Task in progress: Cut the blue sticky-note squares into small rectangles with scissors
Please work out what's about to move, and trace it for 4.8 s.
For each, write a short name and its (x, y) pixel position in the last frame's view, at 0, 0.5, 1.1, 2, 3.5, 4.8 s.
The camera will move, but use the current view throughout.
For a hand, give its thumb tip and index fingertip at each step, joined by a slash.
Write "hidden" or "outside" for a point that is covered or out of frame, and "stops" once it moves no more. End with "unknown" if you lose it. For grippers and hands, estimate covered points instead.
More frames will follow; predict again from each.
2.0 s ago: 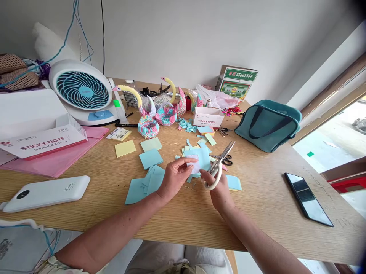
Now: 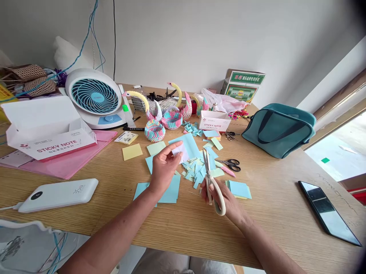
white-handled scissors: (212, 183) (205, 189) stops
small white paper template: (180, 153) (180, 152) (187, 157) stops
blue sticky-note paper: (185, 147) (186, 146) (192, 152) stops
left hand: (183, 153)/(182, 142) (183, 152)/(181, 141) (190, 159)/(189, 148) stops
right hand: (207, 183)/(204, 193) (200, 190)/(199, 200) (197, 190)/(204, 205) (198, 188)/(203, 201) stops

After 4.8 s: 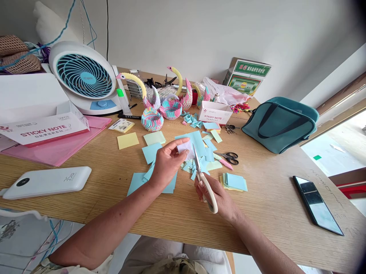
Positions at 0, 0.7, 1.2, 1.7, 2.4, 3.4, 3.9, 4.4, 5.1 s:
small white paper template: (186, 149) (186, 148) (186, 148) (186, 148) (190, 152) (192, 152) (192, 154) (194, 156) (194, 159)
blue sticky-note paper: (191, 145) (192, 144) (193, 144) (193, 143) (197, 148) (198, 147) (198, 150) stops
left hand: (190, 151)/(190, 140) (191, 151)/(190, 138) (191, 151)/(190, 137) (191, 151)/(190, 137) (195, 155)/(194, 139) (194, 154)/(189, 154) (195, 156)/(195, 154) (196, 158)/(197, 154) (197, 159)/(199, 153)

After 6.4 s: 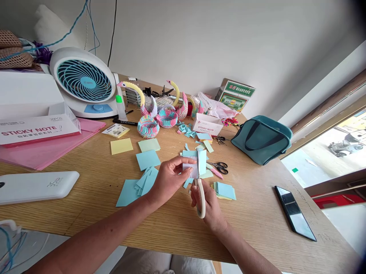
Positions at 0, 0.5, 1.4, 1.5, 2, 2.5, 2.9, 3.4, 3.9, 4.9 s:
white-handled scissors: (200, 183) (201, 182) (212, 173) (220, 169) (222, 171) (220, 173) (204, 185) (201, 188) stops
small white paper template: (190, 170) (192, 172) (192, 173) (193, 174) (196, 181) (194, 180) (178, 166) (181, 172) stops
blue sticky-note paper: (194, 160) (195, 161) (193, 161) (195, 162) (201, 173) (200, 173) (184, 159) (186, 166) stops
left hand: (193, 169)/(196, 164) (194, 171)/(198, 167) (195, 172)/(198, 167) (196, 175)/(198, 167) (200, 183)/(200, 170) (199, 173)/(194, 179) (185, 161)/(180, 165) (186, 167)/(180, 172) stops
right hand: (193, 185)/(195, 197) (194, 181)/(195, 193) (203, 176)/(203, 185) (204, 175)/(206, 178) (201, 176)/(209, 175) (200, 177)/(207, 177) (199, 190)/(201, 196) (195, 193)/(198, 200) stops

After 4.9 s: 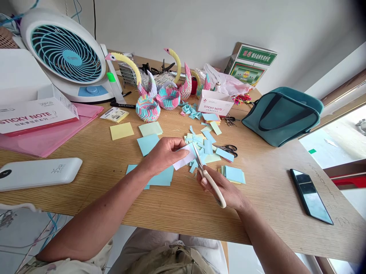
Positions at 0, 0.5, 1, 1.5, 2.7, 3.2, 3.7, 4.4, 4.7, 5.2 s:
white-handled scissors: (206, 174) (207, 174) (207, 175) (205, 175) (205, 175) (205, 174) (216, 159) (226, 154) (286, 153) (310, 154)
small white paper template: (184, 158) (183, 158) (182, 158) (180, 158) (184, 166) (184, 165) (190, 162) (204, 166) (260, 150) (302, 153)
blue sticky-note paper: (189, 151) (189, 151) (187, 151) hidden hidden hidden hidden (201, 159) (213, 168) (249, 177)
left hand: (189, 152)/(182, 157) (190, 152)/(183, 158) (189, 153)/(183, 157) (189, 153)/(183, 156) (193, 160)/(185, 162) (193, 159)/(186, 162) (196, 155)/(191, 159) (204, 159)/(196, 164) (208, 160)/(199, 164) (238, 169)/(239, 169)
right hand: (198, 179)/(202, 184) (198, 178)/(205, 185) (198, 179)/(206, 187) (197, 180)/(206, 187) (197, 179)/(204, 188) (197, 180)/(205, 188) (204, 166)/(208, 173) (208, 161)/(214, 161) (258, 148)/(263, 151) (282, 148)/(285, 152)

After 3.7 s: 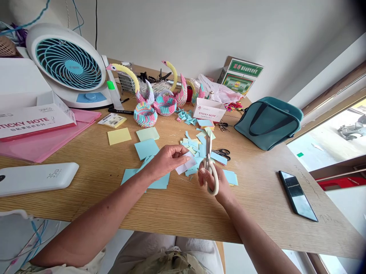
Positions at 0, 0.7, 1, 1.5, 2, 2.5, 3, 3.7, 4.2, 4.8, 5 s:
white-handled scissors: (209, 162) (219, 157) (271, 155) (290, 156) (284, 154) (272, 152) (255, 154) (243, 156) (208, 167) (230, 158) (227, 157)
small white paper template: (185, 164) (198, 167) (245, 152) (276, 153) (263, 155) (247, 159) (232, 164) (226, 169) (203, 195) stops
blue sticky-note paper: hidden (194, 161) (201, 168) (235, 177) (237, 179) stops
blue sticky-note squares: (160, 181) (160, 181) (160, 181) (160, 181) (160, 181) (160, 181) (160, 181) (162, 179) (160, 178) (215, 179) (216, 173)
left hand: (191, 158)/(187, 162) (199, 161)/(191, 167) (202, 163)/(195, 167) (231, 172)/(232, 171) (232, 184)/(236, 172) (162, 181)/(168, 166) (155, 183)/(156, 167) (156, 182)/(156, 168) (160, 166)/(154, 169) (198, 165)/(196, 172) (199, 167)/(200, 170)
right hand: (198, 168)/(203, 175) (202, 164)/(208, 164) (247, 151)/(252, 154) (267, 151)/(270, 155) (258, 152)/(263, 155) (246, 154)/(251, 157) (233, 158)/(240, 159) (223, 162)/(230, 163) (202, 177)/(208, 175) (213, 164)/(215, 166) (212, 165)/(216, 164)

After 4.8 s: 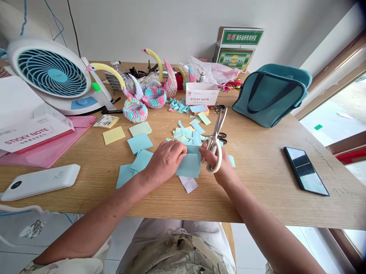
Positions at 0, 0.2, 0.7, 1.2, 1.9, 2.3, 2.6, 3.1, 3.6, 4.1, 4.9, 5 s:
white-handled scissors: (216, 140) (213, 139) (218, 136) (220, 136) (206, 142) (206, 142) (204, 142) (205, 142) (203, 143) (205, 143) (210, 142) (205, 146)
blue sticky-note squares: (188, 162) (191, 157) (181, 152) (181, 153) (180, 160) (181, 159) (180, 158) (180, 161) (179, 162) (178, 161) (175, 151) (173, 151)
left hand: (183, 151)/(183, 159) (184, 154)/(186, 156) (172, 143)/(171, 143) (173, 145)/(171, 145) (182, 152)/(183, 152) (183, 152)/(183, 153) (182, 151)/(182, 152) (182, 151)/(182, 153) (181, 152)/(182, 155) (184, 152)/(182, 138) (172, 138)/(185, 134) (167, 135)/(182, 133)
right hand: (198, 149)/(203, 151) (198, 150)/(204, 149) (200, 147)/(206, 146) (202, 146)/(208, 144) (193, 154)/(197, 150) (193, 154)/(197, 150) (189, 154)/(196, 151) (189, 154)/(196, 151) (189, 155)/(194, 151) (190, 154)/(196, 151) (193, 149)/(201, 146) (189, 155)/(196, 150)

